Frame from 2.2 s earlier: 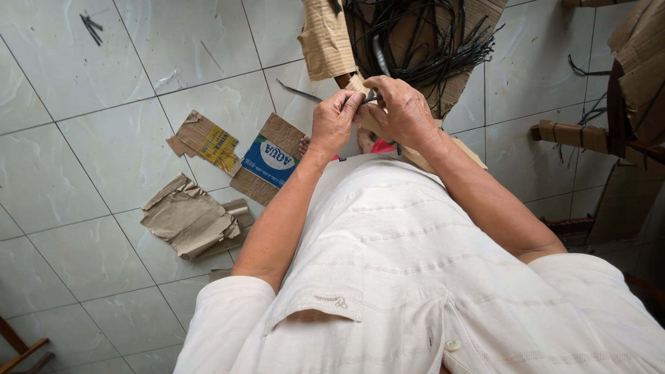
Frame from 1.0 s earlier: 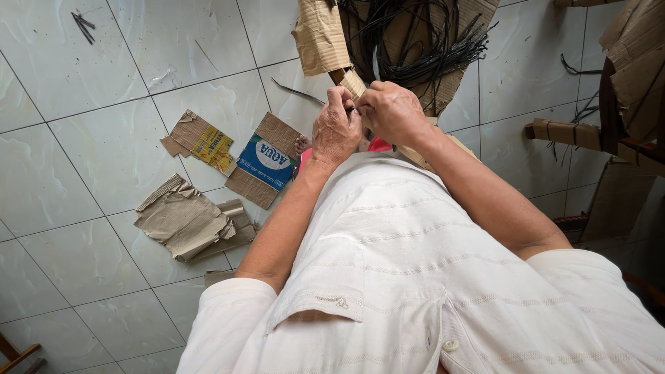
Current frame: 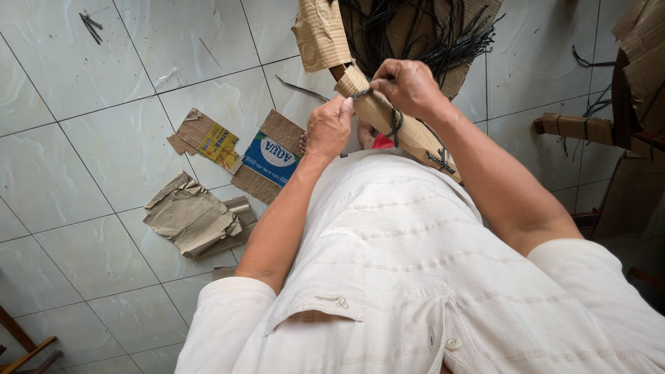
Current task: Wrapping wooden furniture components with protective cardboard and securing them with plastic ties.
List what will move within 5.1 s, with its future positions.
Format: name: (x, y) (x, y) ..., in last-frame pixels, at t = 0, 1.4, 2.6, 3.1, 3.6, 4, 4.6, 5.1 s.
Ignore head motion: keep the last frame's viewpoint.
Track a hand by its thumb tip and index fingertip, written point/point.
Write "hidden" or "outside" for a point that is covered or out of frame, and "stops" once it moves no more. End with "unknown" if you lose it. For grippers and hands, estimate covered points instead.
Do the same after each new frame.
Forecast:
black plastic tie string: (361, 93) (372, 109) (366, 81) (350, 76) (357, 73) (362, 74) (355, 75) (355, 75)
left hand: (348, 101)/(342, 118) (374, 98)/(380, 86) (374, 92)/(374, 99) (366, 81)/(362, 80) (356, 75)/(350, 74) (364, 97)/(353, 73) (362, 98)/(350, 73) (360, 95)/(347, 71)
right hand: (372, 84)/(374, 85) (382, 124)/(378, 126) (370, 81)/(371, 85) (373, 80)/(382, 87) (369, 90)/(369, 84) (369, 84)/(370, 84) (371, 90)/(362, 84) (362, 90)/(362, 85)

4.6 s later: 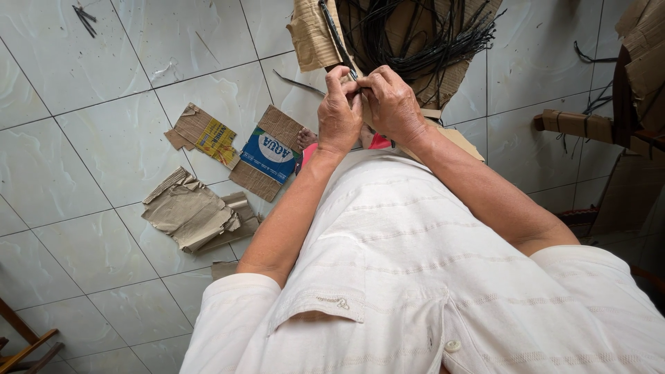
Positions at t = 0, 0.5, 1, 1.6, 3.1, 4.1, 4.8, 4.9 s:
black plastic tie string: (352, 74) (352, 74) (357, 77) (360, 93) (358, 88) (359, 89) (352, 86) (352, 86)
left hand: (359, 97)/(347, 71) (358, 94)/(344, 70) (349, 90)/(353, 71) (351, 98)/(353, 94) (349, 96)/(347, 101) (337, 95)/(328, 83) outside outside
right hand: (368, 90)/(359, 83) (359, 90)/(359, 84) (362, 90)/(363, 88) (361, 90)/(366, 99) (368, 79)/(375, 87) (368, 77)/(372, 87) (361, 75)/(365, 84) (358, 72)/(364, 81)

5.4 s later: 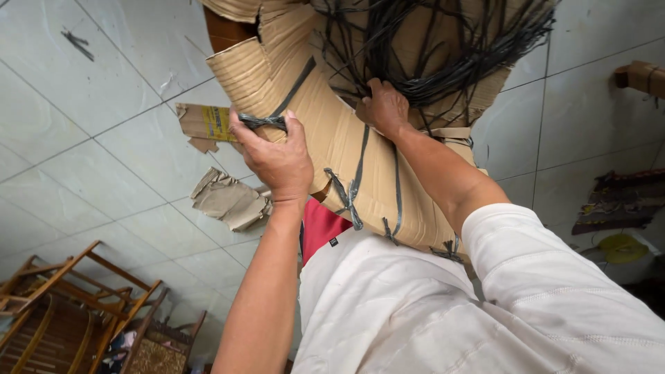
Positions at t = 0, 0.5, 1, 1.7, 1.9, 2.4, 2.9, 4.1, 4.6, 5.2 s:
black plastic tie string: hidden (445, 40) (461, 179) (391, 216) (366, 211) (299, 239) (391, 142) (253, 133) (291, 149) (331, 152)
left hand: (288, 114)/(234, 105) (294, 115)/(242, 103) (306, 151)/(234, 124) (213, 187)/(216, 207) (236, 202)/(242, 219) (282, 239)/(282, 243) (262, 177)/(268, 189) (224, 133)/(240, 134) (293, 163)/(296, 148) (305, 169)/(305, 178)
right hand: (364, 98)/(371, 82) (443, 62)/(441, 66) (416, 200)/(399, 198) (551, 231)/(529, 220) (470, 235)/(521, 246) (313, 240)/(309, 239) (420, 149)/(417, 149) (376, 94)/(373, 96) (366, 173)/(355, 163) (311, 184)/(306, 187)

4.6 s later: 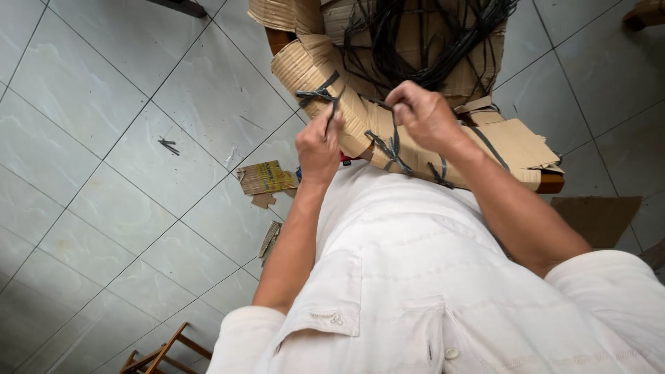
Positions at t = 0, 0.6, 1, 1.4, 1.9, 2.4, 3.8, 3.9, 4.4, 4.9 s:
black plastic tie string: (336, 106) (367, 98) (350, 128) (342, 131) (343, 130) (338, 131) (341, 137) (342, 135) (351, 128) (349, 130)
left hand: (340, 115)/(339, 105) (351, 128)/(352, 134) (353, 127)/(350, 139) (329, 134)/(338, 133) (336, 126)/(341, 131) (329, 122)/(326, 121) (332, 146)/(338, 158) (327, 146)/(334, 160) (337, 133)/(346, 138) (351, 138)/(351, 138)
right hand: (400, 109)/(388, 103) (357, 127)/(354, 127) (353, 116)/(341, 104) (350, 125)/(349, 131) (354, 136)/(337, 117) (341, 137)/(346, 139) (354, 127)/(358, 122) (358, 121)/(365, 120) (366, 122)/(380, 126) (352, 121)/(345, 117)

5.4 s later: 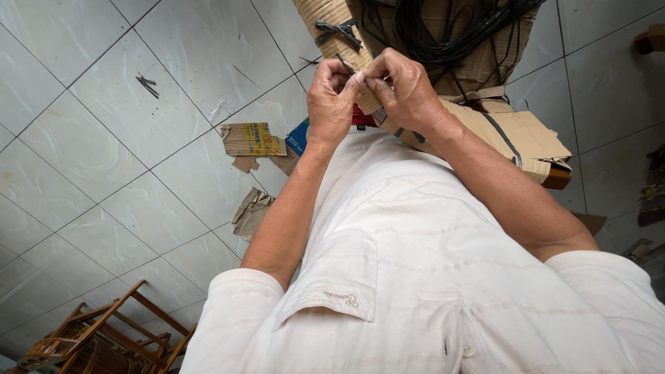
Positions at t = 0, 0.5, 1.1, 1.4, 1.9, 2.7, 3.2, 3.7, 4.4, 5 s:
black plastic tie string: (351, 71) (363, 74) (358, 83) (361, 79) (361, 83) (363, 83) (363, 76) (361, 86) (376, 66) (376, 66)
left hand: (362, 74)/(352, 71) (360, 92)/(346, 66) (352, 89)/(344, 70) (356, 81)/(359, 82) (365, 91)/(361, 90) (362, 85)/(358, 83) (358, 86)/(357, 88) (355, 98)/(355, 98) outside outside
right hand: (371, 80)/(372, 79) (366, 77)/(369, 75) (364, 82)/(364, 83) (361, 79)/(366, 86) (364, 77)/(368, 85) (363, 78)/(366, 85) (361, 77)/(372, 83) (371, 67)/(382, 76) (432, 63)/(426, 70) (416, 6)/(416, 17)

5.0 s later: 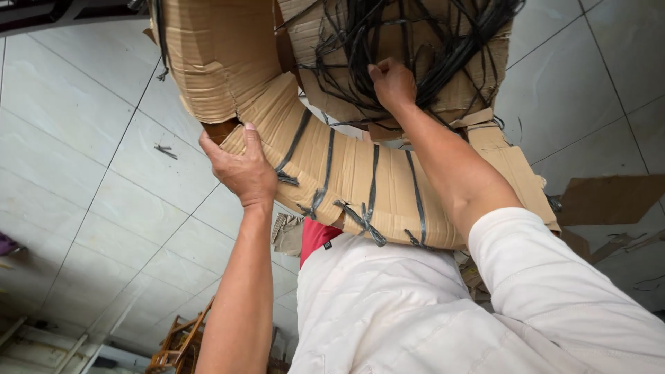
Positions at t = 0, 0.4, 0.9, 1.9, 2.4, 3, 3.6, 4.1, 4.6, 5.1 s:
black plastic tie string: hidden (390, 52) (447, 37) (226, 228) (176, 291) (386, 231) (267, 216) (343, 102) (301, 49) (288, 33)
left hand: (245, 123)/(216, 127) (245, 124)/(214, 122) (252, 123)/(217, 120) (295, 179)/(318, 147) (250, 218)/(282, 231) (205, 232)/(196, 247) (266, 214)/(264, 218) (213, 154)/(213, 161) (204, 90)/(218, 95) (221, 65)/(228, 66)
right hand: (371, 67)/(375, 72) (394, 60)/(393, 73) (451, 75)/(428, 73) (209, 290)/(207, 280) (182, 316)/(175, 313) (593, 225)/(579, 221) (260, 236)/(255, 214) (355, 111)/(350, 121) (312, 49)/(309, 64) (287, 31)/(278, 28)

